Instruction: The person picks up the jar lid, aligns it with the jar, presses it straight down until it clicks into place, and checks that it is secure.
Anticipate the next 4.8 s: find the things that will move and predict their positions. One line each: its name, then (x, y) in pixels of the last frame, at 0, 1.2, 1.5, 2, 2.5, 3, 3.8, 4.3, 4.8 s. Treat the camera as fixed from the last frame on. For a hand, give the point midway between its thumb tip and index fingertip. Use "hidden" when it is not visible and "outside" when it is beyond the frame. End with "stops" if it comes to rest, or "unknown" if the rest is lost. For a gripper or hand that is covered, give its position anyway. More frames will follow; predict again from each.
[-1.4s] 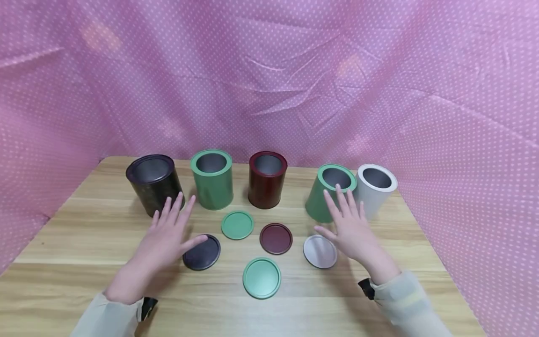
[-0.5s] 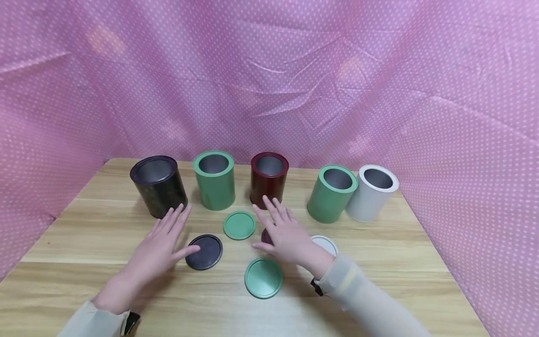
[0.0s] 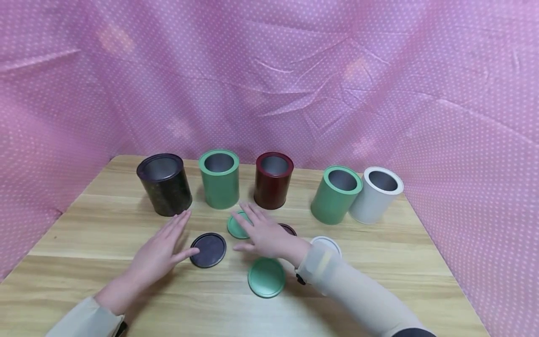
left hand: (191, 230) (195, 235) (197, 238) (196, 244) (198, 247) stops
right hand: (229, 228) (215, 235) unknown

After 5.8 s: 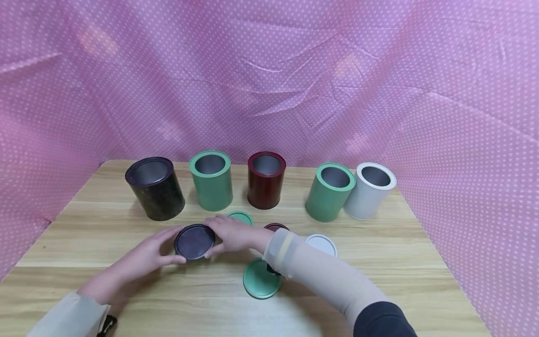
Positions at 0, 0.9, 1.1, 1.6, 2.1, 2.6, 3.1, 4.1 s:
black round jar lid: (195, 242) (184, 235) (179, 231) (168, 221) (156, 205) (151, 186) (150, 177) (141, 164)
left hand: (185, 241) (172, 234) (167, 230) (155, 221) (142, 206) (136, 187) (136, 176) (125, 163)
right hand: (200, 239) (189, 232) (185, 227) (176, 217) (167, 199) (161, 182) (160, 175) (148, 163)

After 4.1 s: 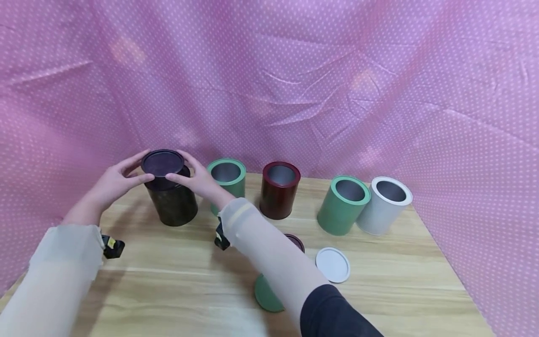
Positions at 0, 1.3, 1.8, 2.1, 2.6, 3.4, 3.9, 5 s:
black round jar lid: (163, 164) (165, 174) (165, 177) stops
left hand: (148, 162) (151, 171) (152, 176) stops
right hand: (169, 162) (170, 171) (172, 175) unknown

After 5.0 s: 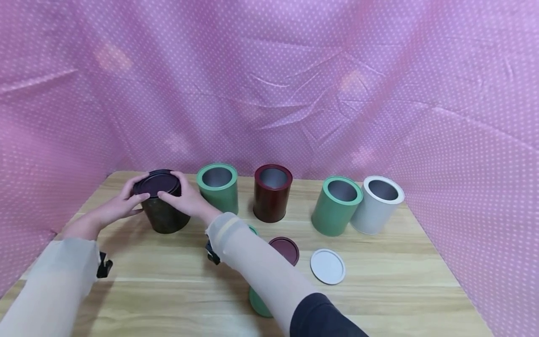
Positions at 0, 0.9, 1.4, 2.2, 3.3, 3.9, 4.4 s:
left hand: (145, 182) (143, 186) (143, 186) (140, 172) (224, 209) (249, 243) (262, 265)
right hand: (162, 181) (161, 184) (162, 182) (162, 170) (257, 212) (271, 241) (279, 271)

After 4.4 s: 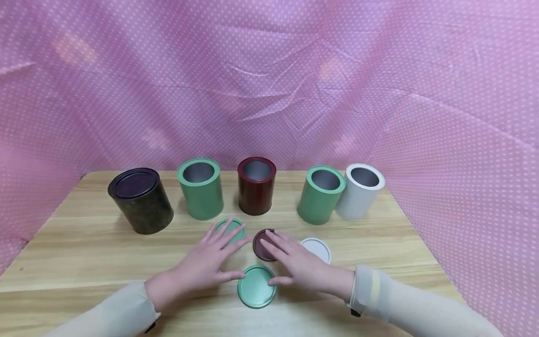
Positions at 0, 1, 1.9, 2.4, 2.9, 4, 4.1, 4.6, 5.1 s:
green round jar lid: (257, 286) (257, 286) (257, 286) (258, 287) (257, 286) (255, 280) (255, 277) (255, 268) (254, 259)
left hand: (245, 255) (250, 279) (245, 283) (245, 283) unknown
right hand: (262, 260) (261, 279) (260, 283) (261, 283) (261, 282) (258, 276) (259, 274) (260, 266) (258, 256)

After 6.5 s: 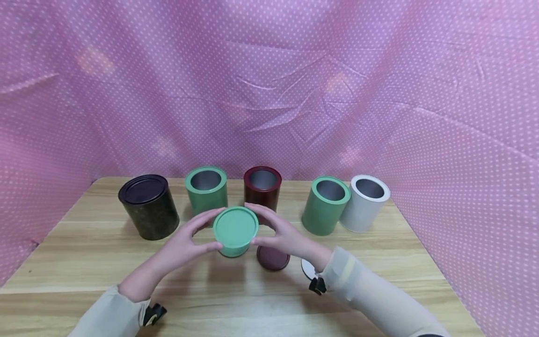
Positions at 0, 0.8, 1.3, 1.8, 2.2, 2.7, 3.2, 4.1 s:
green round jar lid: (236, 227) (226, 211) (221, 193) (220, 184) (218, 182) (216, 178) (208, 174) (205, 171)
left hand: (221, 226) (212, 210) (206, 192) (205, 182) (203, 181) (202, 178) unknown
right hand: (243, 223) (235, 206) (231, 189) (228, 180) (227, 178) (224, 176) (215, 172) unknown

